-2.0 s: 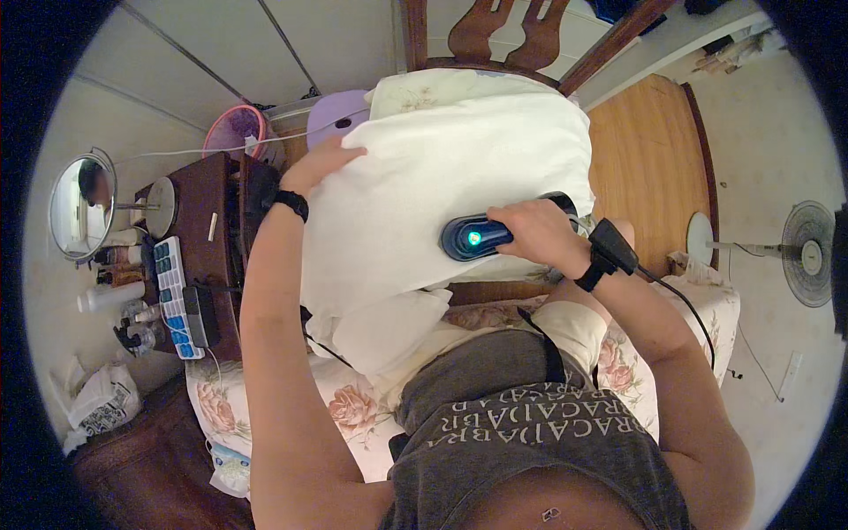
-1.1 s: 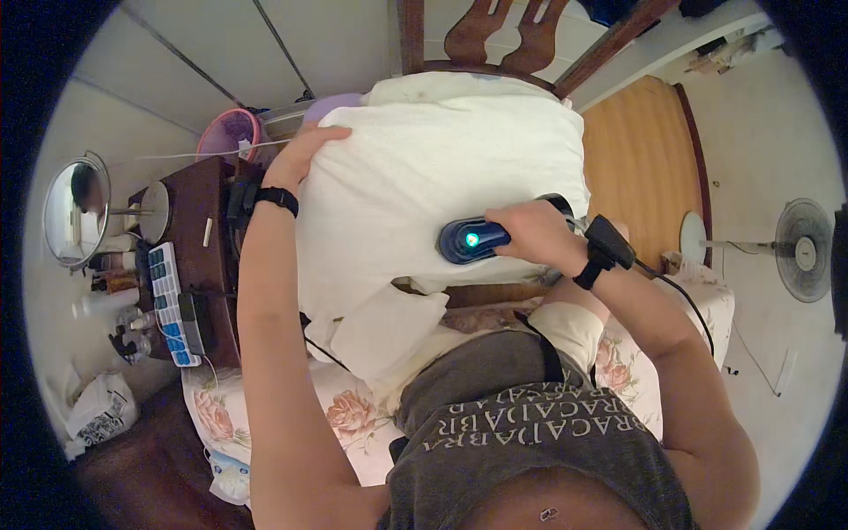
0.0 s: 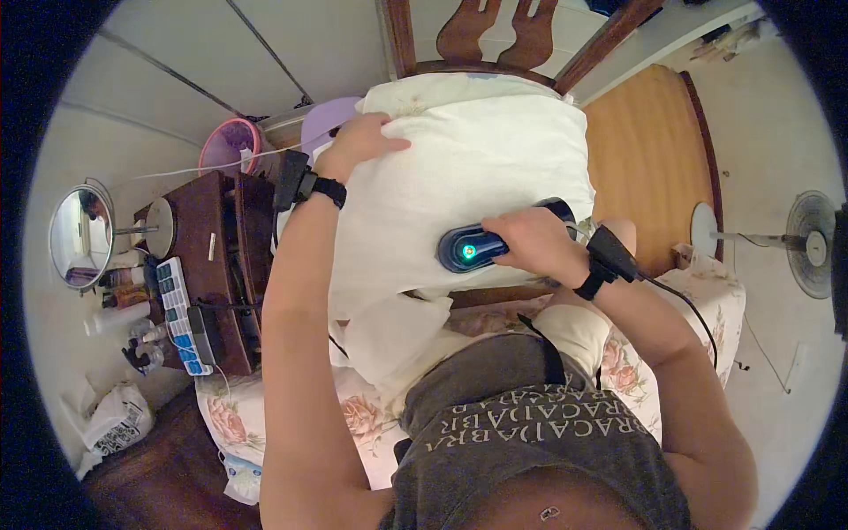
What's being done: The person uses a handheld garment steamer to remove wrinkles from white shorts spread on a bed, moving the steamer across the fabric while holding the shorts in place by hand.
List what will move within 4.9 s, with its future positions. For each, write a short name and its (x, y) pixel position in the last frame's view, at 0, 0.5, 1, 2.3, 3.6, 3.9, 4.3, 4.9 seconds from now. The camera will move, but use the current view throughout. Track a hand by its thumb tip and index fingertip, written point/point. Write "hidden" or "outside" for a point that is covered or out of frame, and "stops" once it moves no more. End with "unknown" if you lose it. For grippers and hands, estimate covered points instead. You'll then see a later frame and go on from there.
blue handheld garment steamer: (482, 246) (483, 249) (483, 243) (516, 213) (587, 189) (513, 220) (518, 214) (551, 164)
white shorts: (413, 212) (418, 212) (419, 211) (397, 221) (410, 203) (397, 202) (401, 198) (404, 197)
left hand: (404, 145)/(387, 119) (417, 125)/(406, 117) (409, 209)/(400, 169) (386, 267)/(388, 266) (362, 268)/(363, 271) (394, 263)/(390, 261) stops
right hand: (500, 257)/(492, 232) (503, 261)/(495, 234) (500, 255)/(493, 231) (535, 224)/(529, 202) (595, 201)/(595, 179) (539, 228)/(533, 204) (536, 221)/(528, 203) (562, 177)/(561, 157)

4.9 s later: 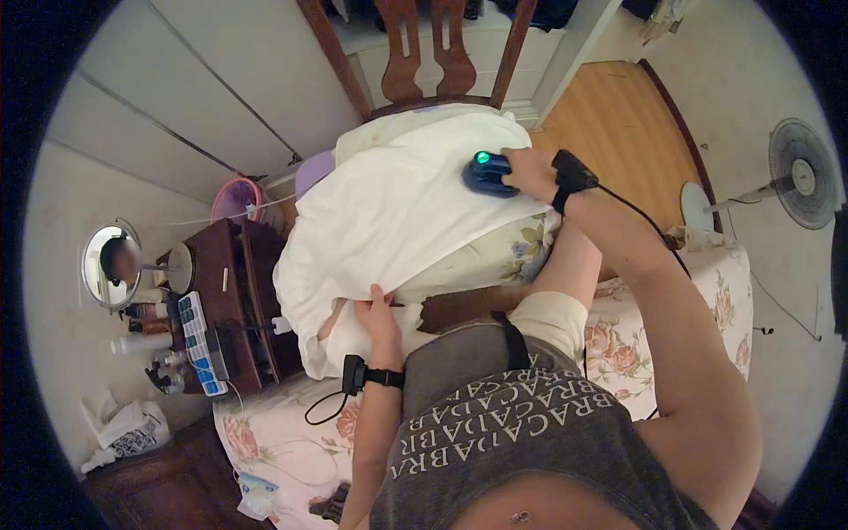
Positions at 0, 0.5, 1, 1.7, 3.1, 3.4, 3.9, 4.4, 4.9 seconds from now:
blue handheld garment steamer: (496, 170) (483, 220) (531, 189) (488, 226) (496, 215) (467, 221) (495, 200) (589, 151) (625, 174)
white shorts: (378, 224) (381, 221) (383, 222) (381, 227) (381, 227) (379, 225) (376, 226) (381, 224) (377, 187)
left hand: (373, 284)/(370, 280) (380, 275)/(374, 272) (326, 271)/(320, 266) (319, 274)/(316, 270) (331, 275)/(314, 270) (328, 273)/(314, 269) (326, 276)/(312, 273) (451, 268)/(432, 234) (342, 170)/(342, 162)
right hand: (507, 178)/(503, 161) (501, 224)/(495, 208) (538, 200)/(533, 185) (502, 229)/(495, 214) (510, 228)/(506, 208) (482, 228)/(481, 209) (508, 211)/(511, 194) (589, 151)/(593, 153) (624, 175)/(630, 182)

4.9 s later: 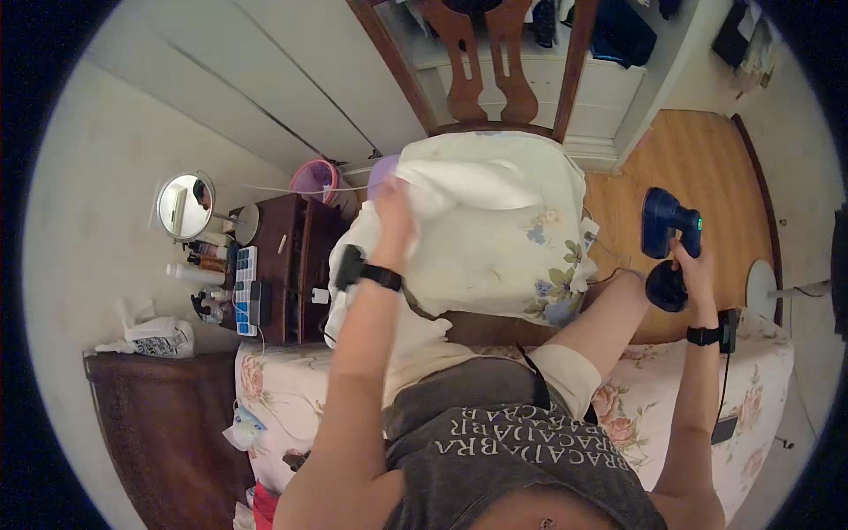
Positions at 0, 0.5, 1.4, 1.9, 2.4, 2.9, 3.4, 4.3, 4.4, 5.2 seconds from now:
blue handheld garment steamer: (673, 235) (726, 228) (679, 241) (479, 206) (466, 240) (453, 237) (450, 219) (451, 238) (452, 231) (459, 243)
white shorts: (421, 199) (358, 161) (436, 234) (427, 250) (445, 244) (432, 250) (424, 250) stops
left hand: (392, 178)/(396, 170) outside (440, 289)/(452, 263) (363, 204)/(354, 205) (396, 202)/(403, 219) (359, 182)/(352, 191) (355, 181)/(343, 187) stops
right hand: (672, 236)/(678, 244) (725, 230)/(726, 237) (681, 243)/(689, 235) (486, 217)/(494, 197) (473, 249)/(474, 231) (464, 248)/(463, 229) (456, 233)/(457, 214) (460, 245)/(457, 229) (462, 238)/(460, 222) (468, 245)/(468, 228)

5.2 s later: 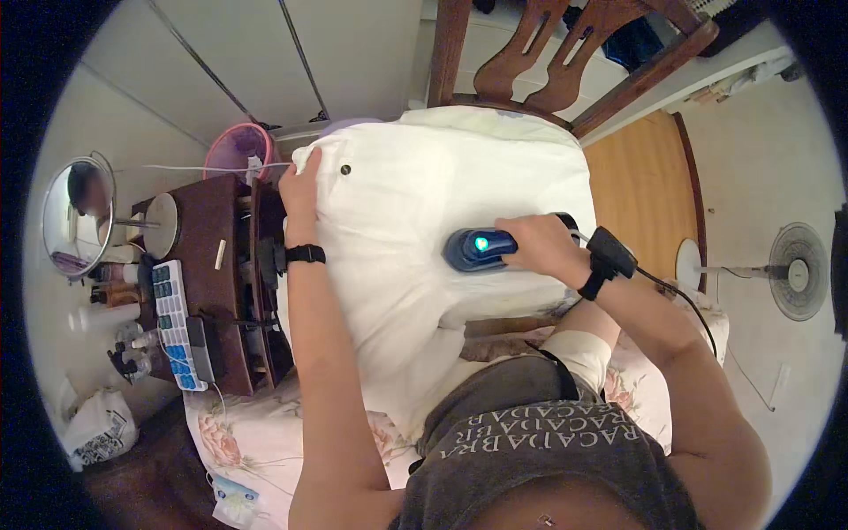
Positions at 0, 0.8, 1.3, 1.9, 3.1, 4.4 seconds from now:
blue handheld garment steamer: (492, 246) (544, 138) (541, 132) (759, 325) (768, 380) (780, 351)
white shorts: (417, 245) (430, 238) (428, 238) (473, 263) (477, 278) (558, 268)
left hand: (318, 149)/(300, 164) (310, 165)/(308, 172) (309, 166)/(307, 170) (291, 110)/(316, 95) (178, 227)/(261, 171) (570, 187)/(562, 178)
right hand: (505, 250)/(503, 230) (522, 154)/(526, 138) (529, 148)/(531, 127) (682, 246)/(682, 246) (662, 267)/(658, 247) (680, 263)/(673, 247)

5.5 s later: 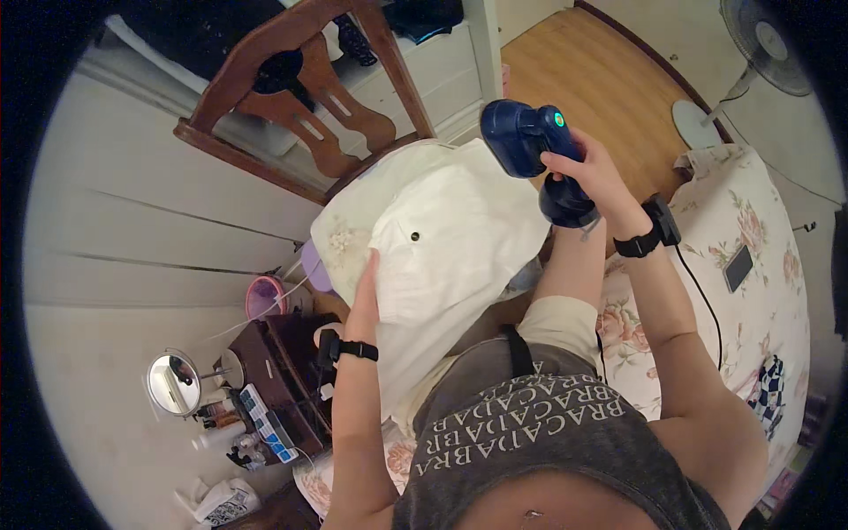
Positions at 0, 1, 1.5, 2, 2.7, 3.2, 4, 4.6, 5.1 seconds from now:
blue handheld garment steamer: (542, 148) (372, 116) (373, 128) (361, 155) stops
white shorts: (444, 258) (302, 344) (309, 390) (285, 402) (378, 392) (396, 378) (383, 321) (712, 160) (614, 251)
left hand: (371, 248)/(387, 248) (134, 519)/(125, 495) (136, 518)/(127, 491) (125, 479)/(123, 439) (364, 331)/(378, 324) (359, 371)/(346, 355) (346, 386)/(290, 365) (769, 433)/(824, 376) (541, 244)/(534, 236)
right hand: (543, 156)/(546, 146) (397, 135)/(397, 113) (396, 149)/(400, 132) (423, 252)/(428, 228) (424, 232)/(357, 167) (440, 301)/(461, 248) outside unknown

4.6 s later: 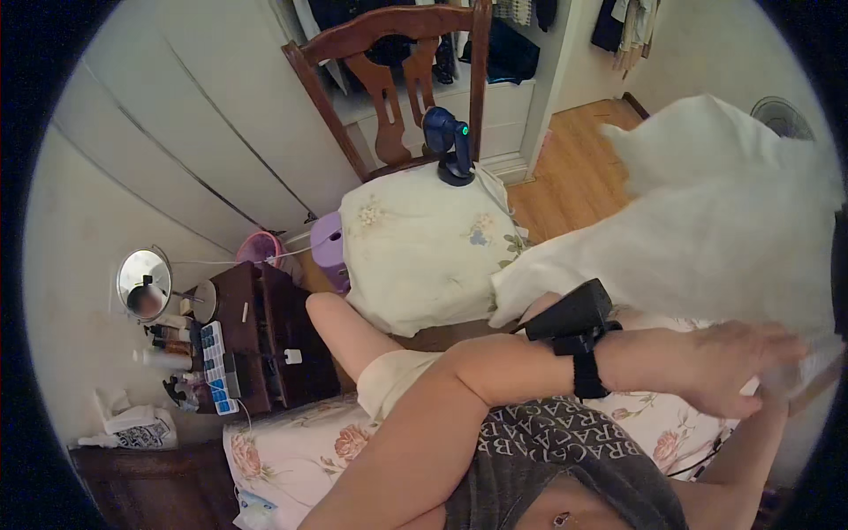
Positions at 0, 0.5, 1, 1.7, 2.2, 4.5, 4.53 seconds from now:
blue handheld garment steamer: (452, 142) (452, 142) (452, 142) (452, 142) (434, 135) (681, 224) (677, 223)
white shorts: (702, 225) (618, 265) (447, 288) (450, 282) (447, 282) (469, 286) (464, 288)
left hand: (750, 400)/(792, 343) (575, 229)/(567, 229) (346, 338)/(337, 335) (360, 261)/(348, 265) (427, 293)/(430, 273) (503, 207)/(495, 198) (502, 206)/(495, 200)
right hand: (816, 256)/(817, 244) (666, 111)/(665, 83) (460, 238)/(454, 224) (532, 297)/(523, 278) (446, 144)/(457, 137) (691, 248)/(699, 245) (688, 246)/(696, 244)

